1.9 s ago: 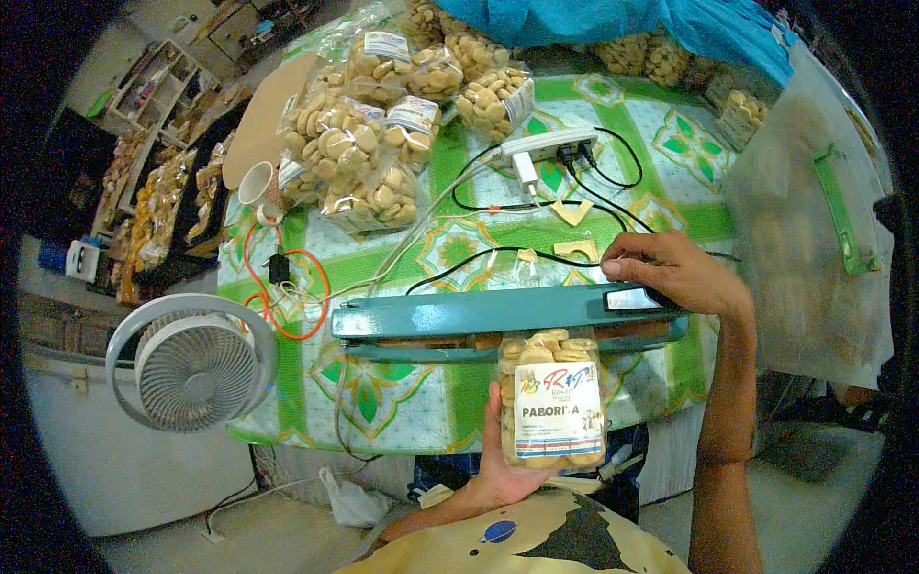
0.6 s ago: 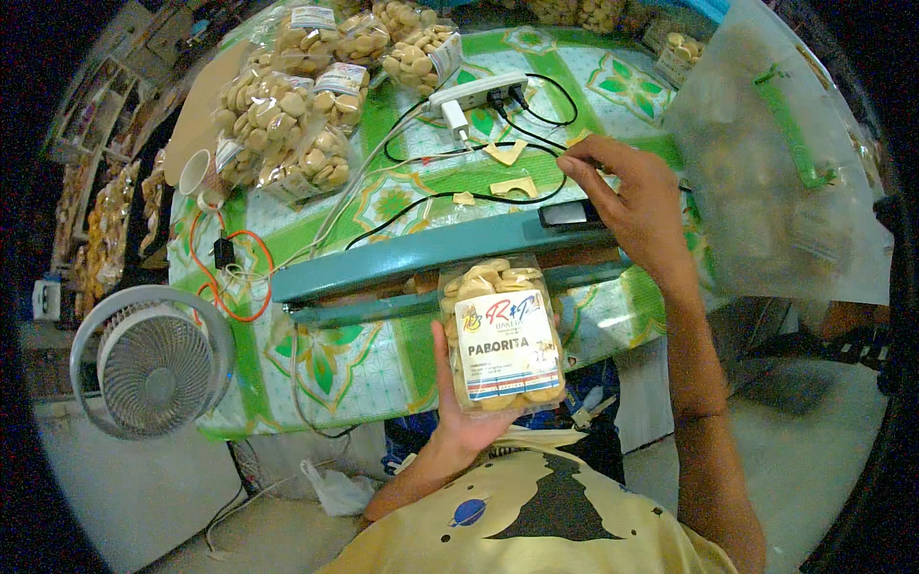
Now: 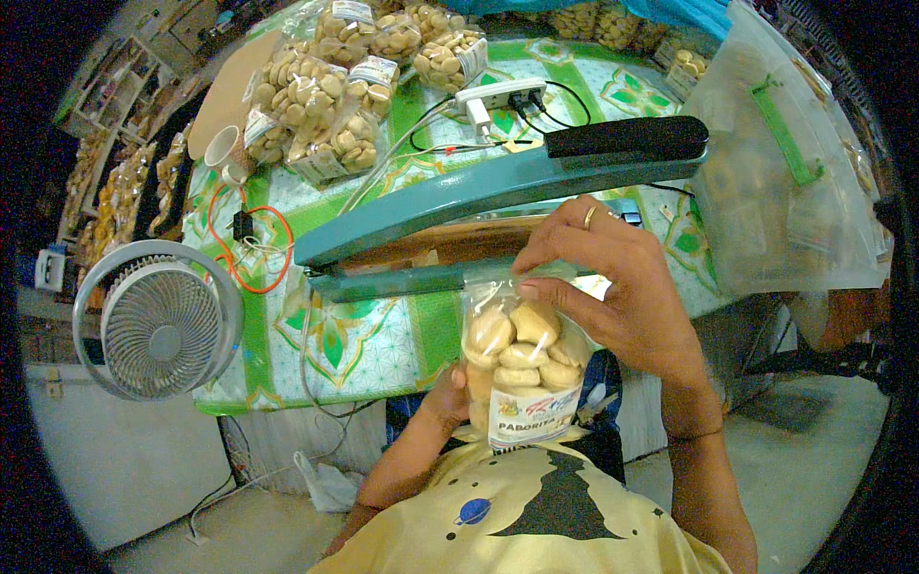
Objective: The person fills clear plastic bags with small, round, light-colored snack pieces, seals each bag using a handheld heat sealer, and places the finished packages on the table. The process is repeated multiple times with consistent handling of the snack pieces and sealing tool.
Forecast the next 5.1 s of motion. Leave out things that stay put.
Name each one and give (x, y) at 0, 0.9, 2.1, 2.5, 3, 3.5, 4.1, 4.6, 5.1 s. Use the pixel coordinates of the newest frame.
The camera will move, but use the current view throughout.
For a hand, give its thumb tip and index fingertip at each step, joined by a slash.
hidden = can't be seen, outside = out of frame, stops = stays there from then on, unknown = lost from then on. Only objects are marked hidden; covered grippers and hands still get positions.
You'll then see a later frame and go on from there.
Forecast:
labeled clear bag of round biscuits: (524, 366) (477, 316) (265, 196) (276, 194) stops
labeled clear bag of round biscuits: (685, 73) (685, 73) (685, 73) (671, 50) (646, 61) outside (334, 187) (448, 236) (491, 320)
left hand: (457, 344)/(526, 312) (431, 302)/(445, 294) (254, 281)/(230, 268) (384, 348)/(360, 331) (404, 346)/(387, 331) (550, 319)/(444, 240) (257, 245)/(362, 159) (391, 392)/(384, 233) (399, 324)/(463, 277)
right hand: (532, 287)/(534, 265) (573, 293)/(574, 284) (636, 77)/(651, 52) (680, 41)/(703, 28) (670, 16)/(675, 20) unknown

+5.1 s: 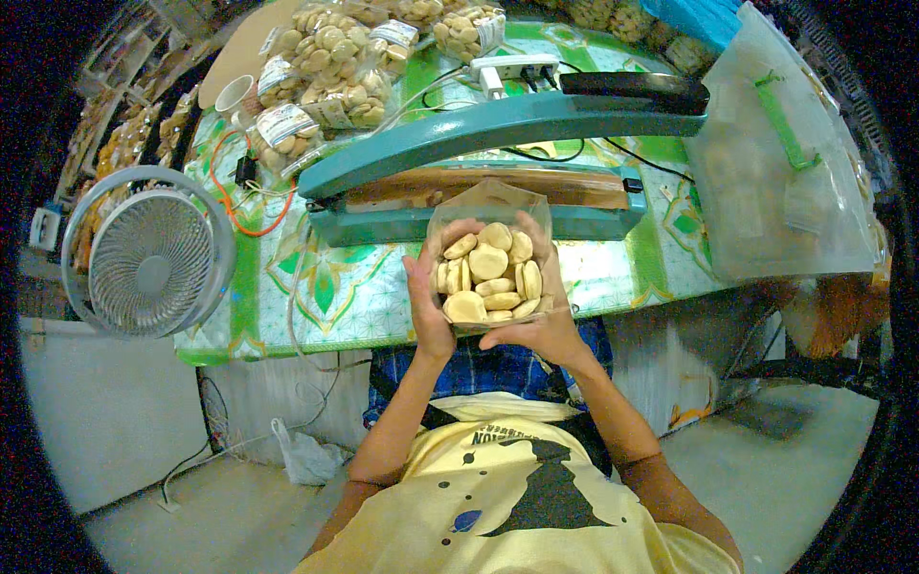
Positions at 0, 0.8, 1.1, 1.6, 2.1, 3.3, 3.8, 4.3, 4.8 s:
labeled clear bag of round biscuits: (490, 270) (502, 269) (499, 264) (495, 252) (497, 255) (501, 256) (503, 254) (499, 253) (493, 256)
left hand: (397, 262)/(465, 226) (449, 236)/(460, 235) (479, 315)/(467, 269) (484, 296)/(476, 277) (472, 274)/(472, 261) (478, 275)/(480, 256) (493, 264)/(475, 225) (466, 263)/(459, 239) (478, 265)/(480, 236)
right hand: (479, 345)/(521, 216) (555, 232)/(552, 229) (521, 309)/(537, 258) (530, 292)/(534, 269) (534, 269)/(539, 255) (529, 264)/(528, 255) (523, 261)/(547, 230) (530, 258)/(539, 247) (507, 266)/(488, 235)

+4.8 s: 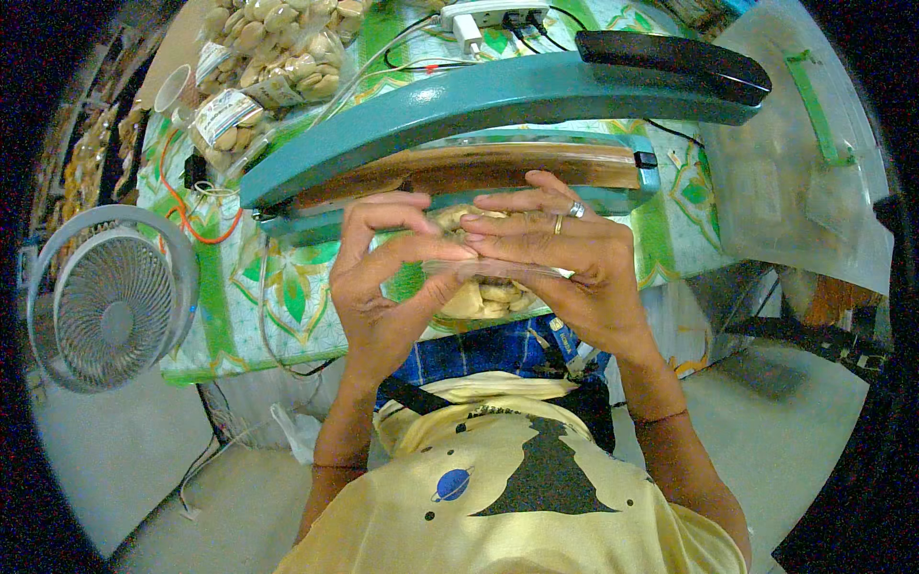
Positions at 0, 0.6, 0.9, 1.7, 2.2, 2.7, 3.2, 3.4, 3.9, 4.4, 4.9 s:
teal heat sealer: (467, 138) (467, 138) (467, 138) (467, 138) (467, 138) (467, 138) (458, 174) stops
labeled clear bag of round biscuits: (481, 270) (482, 271) (489, 337) (502, 264) (501, 255) (501, 252) (509, 275) (505, 277) (496, 271) stops
left hand: (463, 271)/(463, 241) (465, 257)/(463, 245) (401, 314)/(497, 247) (419, 240)/(537, 224) (421, 231)/(532, 213) (419, 240)/(534, 220) (423, 265)/(518, 247) (421, 263)/(519, 245) (413, 249)/(532, 231) stops
right hand: (498, 272)/(473, 239) (516, 271)/(498, 245) (546, 349)/(529, 314) (514, 167)/(498, 152) (540, 149)/(538, 128) outside (554, 100)/(567, 104) stops

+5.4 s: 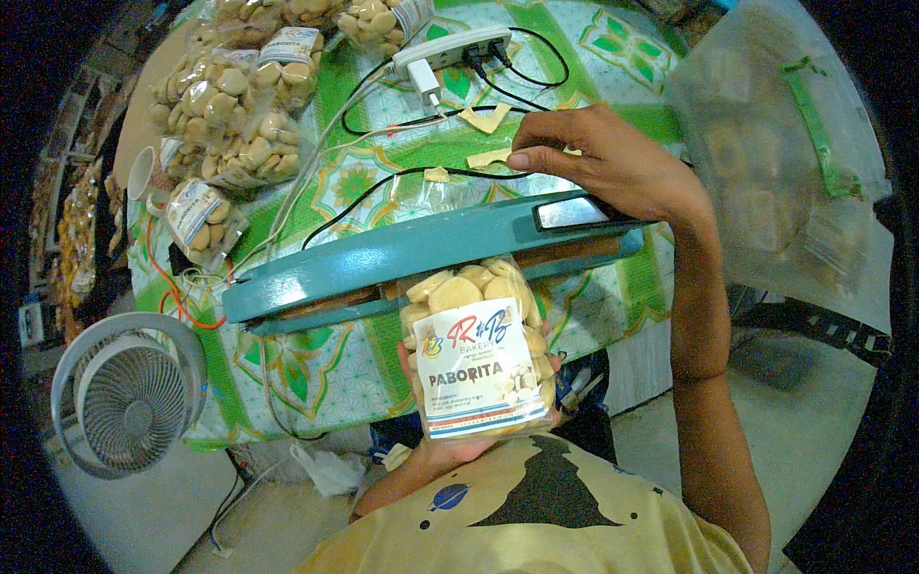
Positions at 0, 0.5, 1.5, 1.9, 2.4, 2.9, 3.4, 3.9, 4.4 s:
teal heat sealer: (435, 260) (438, 258) (429, 231) stops
labeled clear bag of round biscuits: (475, 352) (470, 350) (481, 414) (459, 469) (449, 376) (453, 358) (120, 238) (156, 168) (154, 164)
left hand: (390, 340)/(510, 309) (389, 333)/(503, 304) (382, 355)/(523, 317) (391, 480)/(481, 322) (436, 365)/(418, 360) (480, 409)/(406, 294) (93, 269)/(103, 242) (167, 195)/(134, 191) (325, 361)/(311, 346)
right hand: (513, 160)/(537, 157) (519, 154)/(539, 149) (487, 352)/(482, 334) (489, 442)/(481, 433) (483, 374)/(472, 355) (554, 307)/(557, 304) (504, 317)/(508, 311) (501, 322)/(505, 314) (662, 261)/(659, 266)

